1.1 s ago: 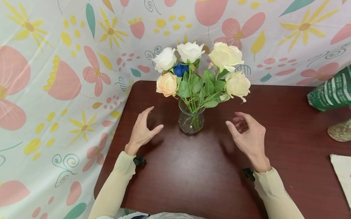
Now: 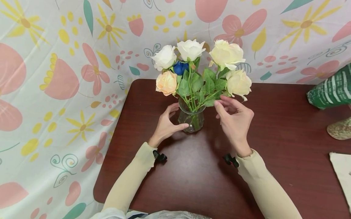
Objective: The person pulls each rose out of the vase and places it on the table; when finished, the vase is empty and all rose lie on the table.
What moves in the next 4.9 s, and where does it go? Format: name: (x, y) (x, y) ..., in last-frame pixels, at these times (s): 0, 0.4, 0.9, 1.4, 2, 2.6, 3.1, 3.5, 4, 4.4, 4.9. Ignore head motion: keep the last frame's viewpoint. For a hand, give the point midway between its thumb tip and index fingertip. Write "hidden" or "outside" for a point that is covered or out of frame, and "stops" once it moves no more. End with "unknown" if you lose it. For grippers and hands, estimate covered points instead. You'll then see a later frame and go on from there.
cream rose: (237, 84) (237, 84) (237, 81) (237, 79) (242, 76) (247, 73) (249, 74) (258, 72) (279, 70) (297, 69) (316, 68)
right hand: (223, 99) (221, 94) (219, 92) (219, 91) (224, 88) (227, 87) (229, 87) (235, 85) (248, 83) (261, 81) (275, 81)

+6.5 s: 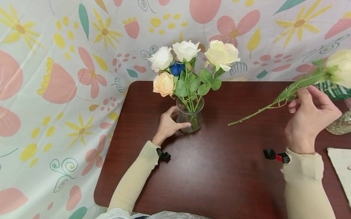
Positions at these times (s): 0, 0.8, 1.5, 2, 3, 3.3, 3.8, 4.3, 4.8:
cream rose: (336, 69) (320, 81) (289, 93) (287, 98) stops
right hand: (309, 87) (305, 96) (295, 104) (296, 109) unknown

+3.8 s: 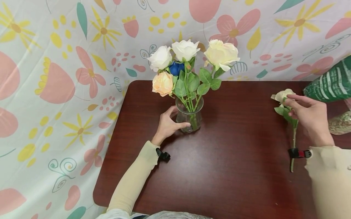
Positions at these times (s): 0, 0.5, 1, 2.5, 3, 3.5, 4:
large cream rose: (221, 55) (221, 55) (221, 55) (222, 54) (228, 50) (243, 43) (264, 33)
right hand: (290, 98) (259, 98) (225, 98) (207, 93) (209, 89) (215, 83) (226, 74)

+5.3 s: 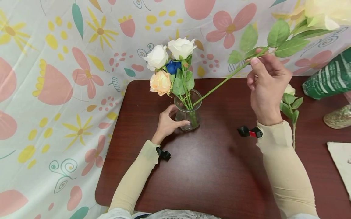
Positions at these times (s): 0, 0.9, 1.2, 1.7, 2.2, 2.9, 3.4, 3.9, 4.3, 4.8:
large cream rose: (326, 13) (344, 13) (337, 22) (326, 39) (301, 61) (277, 76) (271, 82) (268, 86) (266, 88) (266, 88)
right hand: (259, 56) (284, 57) (283, 63) (281, 76) (277, 92) (276, 103) (278, 106) unknown

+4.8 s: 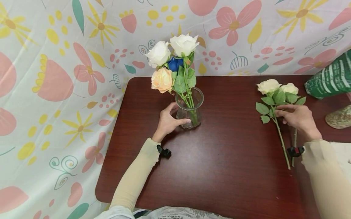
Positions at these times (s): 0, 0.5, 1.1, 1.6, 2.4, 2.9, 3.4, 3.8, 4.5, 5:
white rose: (184, 46) (184, 46) (184, 46) (184, 46) (184, 46) (184, 46) (181, 45) (186, 43) (194, 33) (208, 21)
right hand: (281, 110) (277, 104) (253, 94) (227, 91) (197, 84) (192, 85) (192, 84) (194, 83) (199, 77) (204, 71)

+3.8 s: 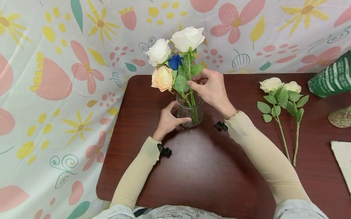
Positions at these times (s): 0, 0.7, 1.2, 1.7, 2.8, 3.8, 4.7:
white rose: (188, 40) (196, 30) (210, 18) (231, 9) (284, 3) (341, 5) (344, 12)
right hand: (196, 82) (201, 76) (206, 69) (217, 62) (249, 49) (291, 39) (305, 53)

